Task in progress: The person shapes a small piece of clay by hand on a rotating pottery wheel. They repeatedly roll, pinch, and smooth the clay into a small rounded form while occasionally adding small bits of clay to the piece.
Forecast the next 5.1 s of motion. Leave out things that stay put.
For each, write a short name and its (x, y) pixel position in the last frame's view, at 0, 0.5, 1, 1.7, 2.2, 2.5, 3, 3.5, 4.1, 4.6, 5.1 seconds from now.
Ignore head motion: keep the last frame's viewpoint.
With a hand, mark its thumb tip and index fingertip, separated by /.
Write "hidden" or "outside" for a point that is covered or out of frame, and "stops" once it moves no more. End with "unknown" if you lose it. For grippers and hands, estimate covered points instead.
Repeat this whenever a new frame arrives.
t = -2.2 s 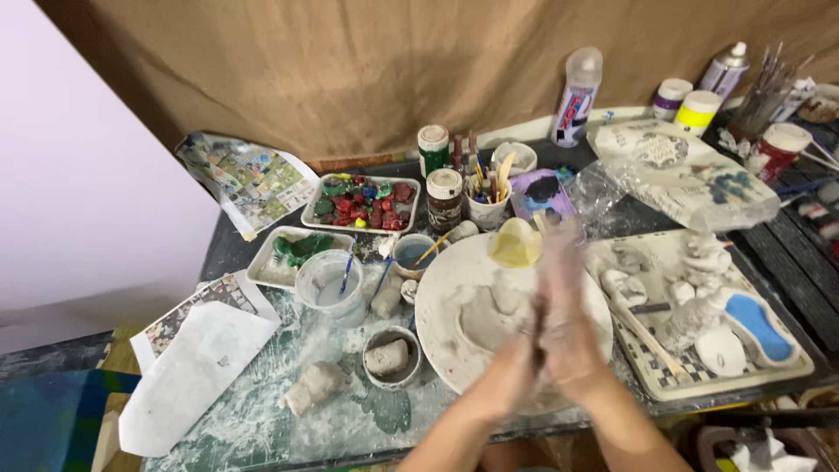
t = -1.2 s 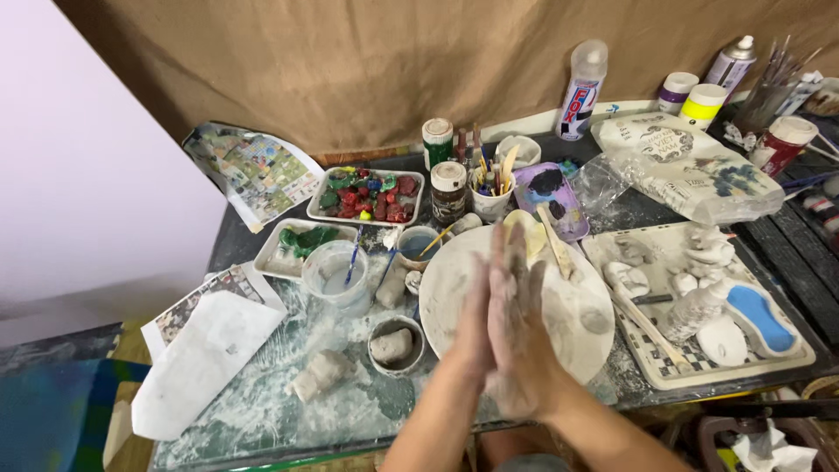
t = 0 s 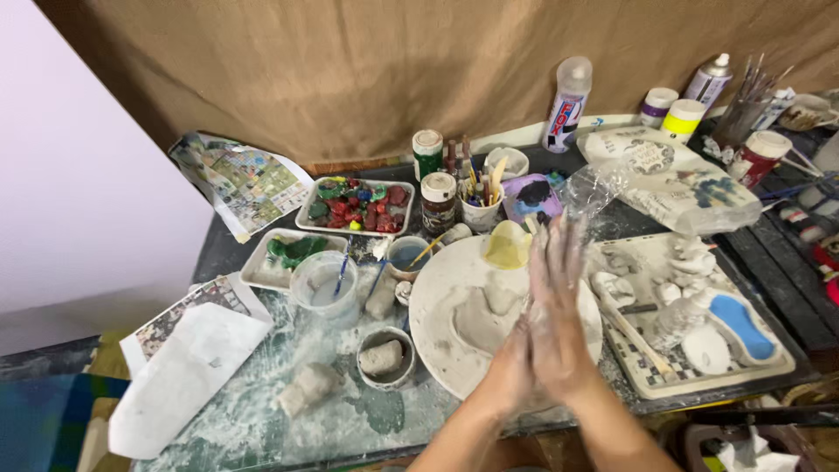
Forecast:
small gray clay piece: hidden (531, 341) hidden hidden hidden (378, 366) (346, 363) (380, 357) (448, 335) (505, 317) (573, 325)
left hand: (512, 303)/(529, 274) (441, 301)/(446, 249) (481, 318)/(432, 266) (305, 347)/(307, 326) (348, 331)/(365, 300) (354, 330)/(365, 299) (301, 351)/(311, 323) (357, 336)/(366, 301) (336, 338)/(373, 290) (384, 370)/(379, 334) (382, 353)/(382, 320)
right hand: (540, 312)/(546, 235) (531, 324)/(537, 251) (557, 322)/(517, 263) (382, 400)/(392, 381) (390, 402)/(373, 371) (395, 408)/(378, 376) (389, 411)/(388, 365) (386, 411)/(382, 350) (395, 393)/(383, 352) (511, 333)/(524, 306) (574, 337)/(590, 325)

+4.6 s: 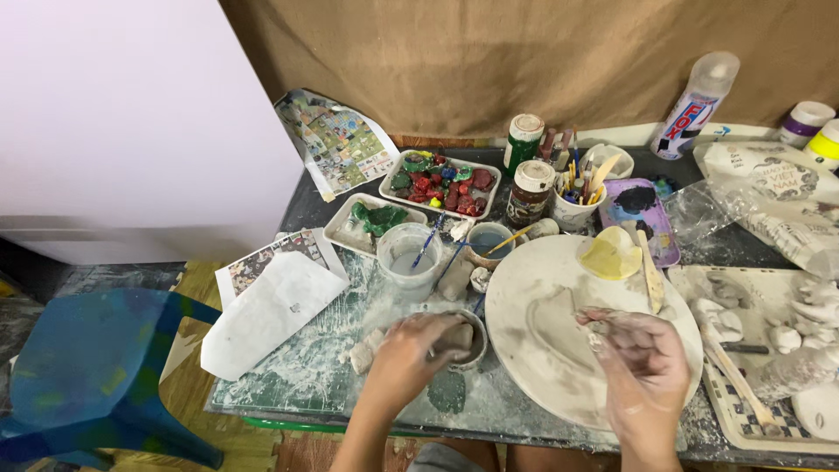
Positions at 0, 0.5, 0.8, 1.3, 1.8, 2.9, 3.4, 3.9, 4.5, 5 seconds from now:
small gray clay piece: (596, 329) (673, 354) (694, 364) (666, 364) hidden hidden hidden hidden hidden hidden
thick gray clay lump: (454, 337) (451, 324) (472, 286) (542, 270) (546, 247) stops
left hand: (452, 354)/(453, 317) (453, 336)/(458, 304) (467, 293)/(470, 263) (549, 277)/(548, 245) (399, 327)/(405, 307) (463, 319)/(490, 288) (535, 326)/(551, 300) (564, 299)/(576, 271) (589, 308)/(627, 300) (606, 314)/(625, 290)
right hand: (600, 347)/(622, 323) (672, 367)/(696, 359) (703, 381)/(721, 371) (674, 379)/(684, 355) (469, 362)/(448, 336) (479, 359)/(472, 297) (557, 327)/(559, 262) (591, 358)/(585, 285) (596, 358)/(606, 315) (635, 336)/(657, 281)

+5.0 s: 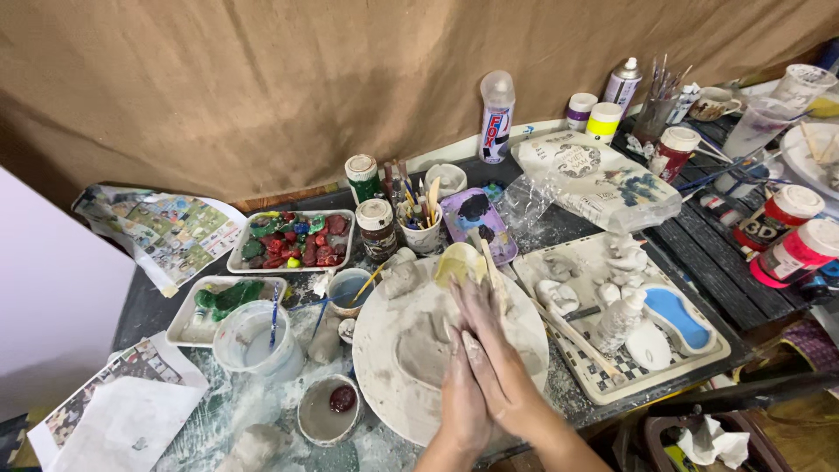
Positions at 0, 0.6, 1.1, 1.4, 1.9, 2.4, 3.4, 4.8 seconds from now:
left hand: (448, 330)/(466, 298) (458, 328)/(458, 289) (449, 340)/(460, 310) (464, 346)/(448, 298) (445, 355)/(471, 339) (445, 338)/(443, 300) (437, 378)/(432, 297) (526, 333)/(509, 274)
right hand: (472, 344)/(472, 289) (490, 338)/(492, 274) (441, 348)/(440, 301) (496, 346)/(499, 292) (469, 354)/(453, 297) (446, 352)/(448, 294) (511, 332)/(480, 270) (555, 323)/(507, 267)

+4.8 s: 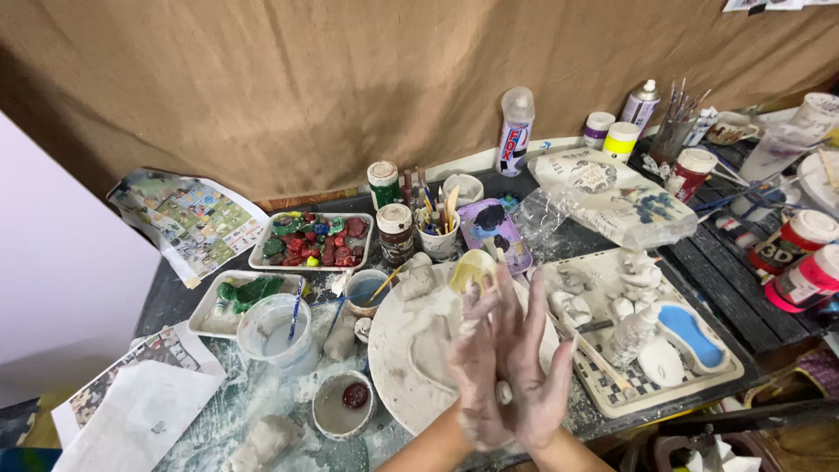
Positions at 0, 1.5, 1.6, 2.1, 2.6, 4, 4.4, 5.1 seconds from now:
small gray clay piece: (503, 392) hidden hidden hidden hidden (484, 381) (477, 383) (482, 391)
left hand: (541, 337)/(525, 279) (466, 343)/(488, 314) (470, 341)/(495, 315) (480, 338)/(481, 306) (492, 381)/(504, 331) (476, 399)/(480, 387) (471, 388)/(479, 379) (490, 399)/(497, 393)
right hand: (571, 327)/(524, 272) (442, 367)/(433, 280) (441, 373)/(428, 290) (476, 322)/(460, 279) (499, 377)/(488, 362) (496, 405)/(488, 379) (480, 424)/(482, 371) (490, 419)/(487, 376)

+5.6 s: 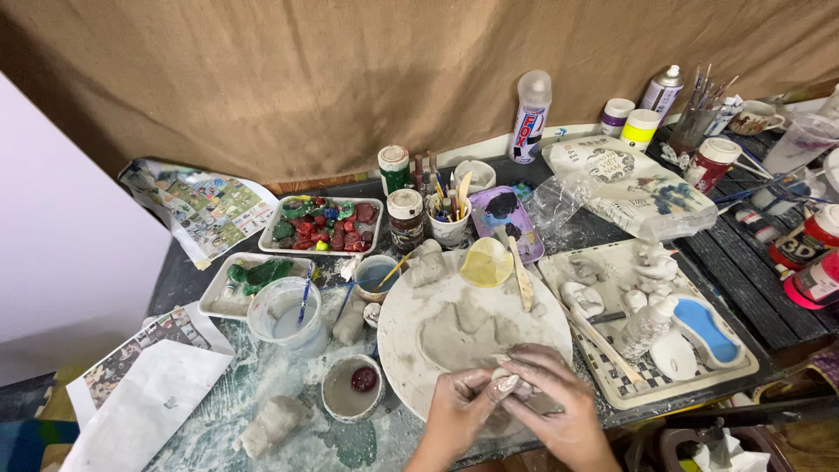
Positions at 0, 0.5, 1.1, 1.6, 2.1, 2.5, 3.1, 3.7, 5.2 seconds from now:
small gray clay piece: (503, 378) (508, 381) (511, 364) (511, 352) (512, 376) (509, 379) (512, 366) (513, 351) (502, 348)
left hand: (508, 386)/(516, 378) (511, 385)/(514, 355) (508, 380)/(513, 366) (501, 366)/(504, 347) (512, 394)/(512, 373) (505, 397)/(514, 384) (512, 372)/(520, 375) (506, 355)/(513, 364) (505, 354)/(507, 330)
right hand: (505, 404)/(504, 362) (513, 401)/(505, 368) (525, 405)/(515, 351) (530, 371)/(526, 350) (531, 378)/(531, 368) (526, 381)/(520, 360) (521, 361)/(517, 355) (524, 345)/(506, 344) (499, 383)/(509, 337)

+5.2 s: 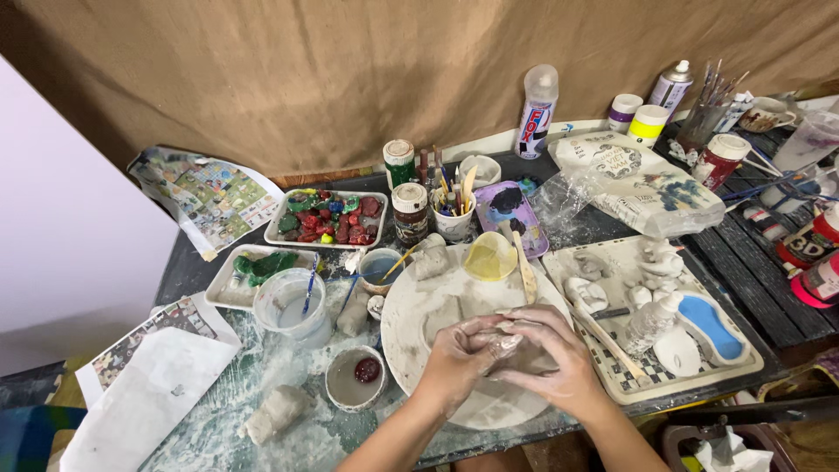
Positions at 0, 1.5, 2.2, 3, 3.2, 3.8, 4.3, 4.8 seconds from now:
left hand: (508, 347)/(510, 323) (510, 362)/(510, 317) (508, 366)/(508, 316) (509, 361)/(500, 309) (513, 354)/(507, 313) (513, 363)/(505, 304) (509, 363)/(505, 308) (506, 359)/(500, 314)

